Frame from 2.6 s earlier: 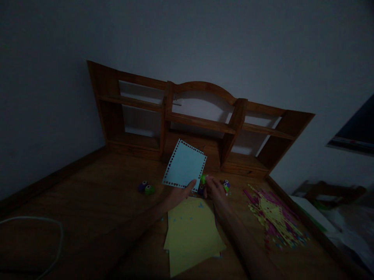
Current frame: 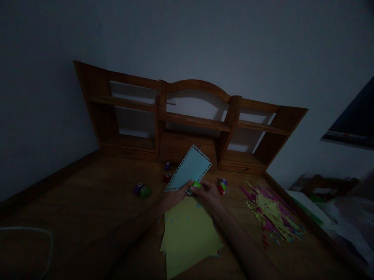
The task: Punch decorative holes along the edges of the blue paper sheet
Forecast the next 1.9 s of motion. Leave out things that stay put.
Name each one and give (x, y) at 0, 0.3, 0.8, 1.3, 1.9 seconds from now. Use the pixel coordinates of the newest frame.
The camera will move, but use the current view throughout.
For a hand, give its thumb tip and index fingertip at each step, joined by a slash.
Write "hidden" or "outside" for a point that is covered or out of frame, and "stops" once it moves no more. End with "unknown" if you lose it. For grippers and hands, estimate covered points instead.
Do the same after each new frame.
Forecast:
left hand: (191, 181)/(184, 193) (193, 182)/(184, 195) (193, 181)/(189, 190) (192, 181)/(188, 189) (190, 178)/(187, 186)

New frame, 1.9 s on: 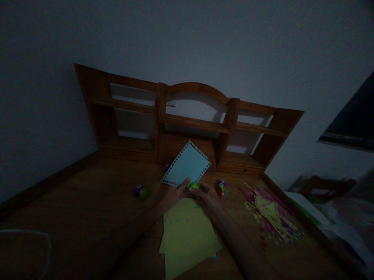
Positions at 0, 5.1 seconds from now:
blue paper sheet with punched edges: (187, 166) (180, 161)
green craft punch: (195, 187) (188, 199)
right hand: (191, 189)/(193, 187) (183, 203)/(181, 198)

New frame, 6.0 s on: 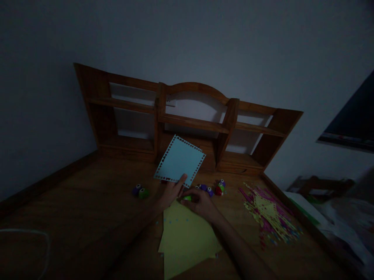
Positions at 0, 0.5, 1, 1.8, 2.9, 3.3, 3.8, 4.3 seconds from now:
red craft punch: (218, 190) (218, 190) (217, 184) (215, 176) (203, 179) (200, 184) (198, 186) (196, 188)
right hand: (183, 202)/(181, 197) (184, 201)/(183, 196) (218, 174)/(217, 174) (214, 175)/(213, 179) (205, 176)/(201, 179) (203, 176)/(194, 186) (202, 177)/(194, 190) (200, 179)/(196, 194)

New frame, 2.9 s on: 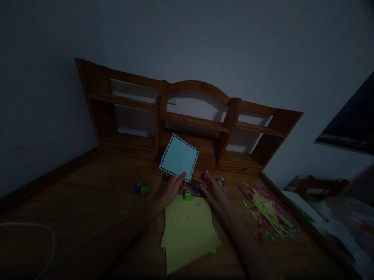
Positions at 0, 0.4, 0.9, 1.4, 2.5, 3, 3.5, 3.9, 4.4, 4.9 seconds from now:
blue paper sheet with punched edges: (179, 158) (182, 158) (184, 160) (185, 160) (189, 162) (189, 160) (189, 160) (188, 159) (187, 160) (185, 158)
red craft punch: (205, 177) (201, 182) (199, 183) (198, 186) stops
left hand: (187, 173)/(184, 182) (188, 174)/(186, 181) (191, 177)/(189, 187) (190, 178)/(188, 187) (192, 181)/(188, 190) (192, 181)/(188, 190) unknown
right hand: (206, 174)/(202, 177) (204, 174)/(195, 183) (203, 175)/(195, 188) (201, 177)/(197, 191) (195, 183)/(195, 192) (194, 184)/(192, 190) (192, 188)/(190, 185) (193, 187)/(191, 188) (195, 185)/(194, 189) (191, 189)/(189, 190)

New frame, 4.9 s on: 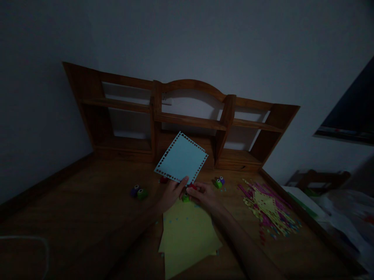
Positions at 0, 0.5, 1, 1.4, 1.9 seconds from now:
red craft punch: (193, 188) (198, 188) (207, 186) (209, 188) hidden
right hand: (188, 190)/(187, 192) (198, 181)/(196, 190) (207, 176)/(206, 174) (208, 178)/(205, 179) (210, 180)/(210, 176)

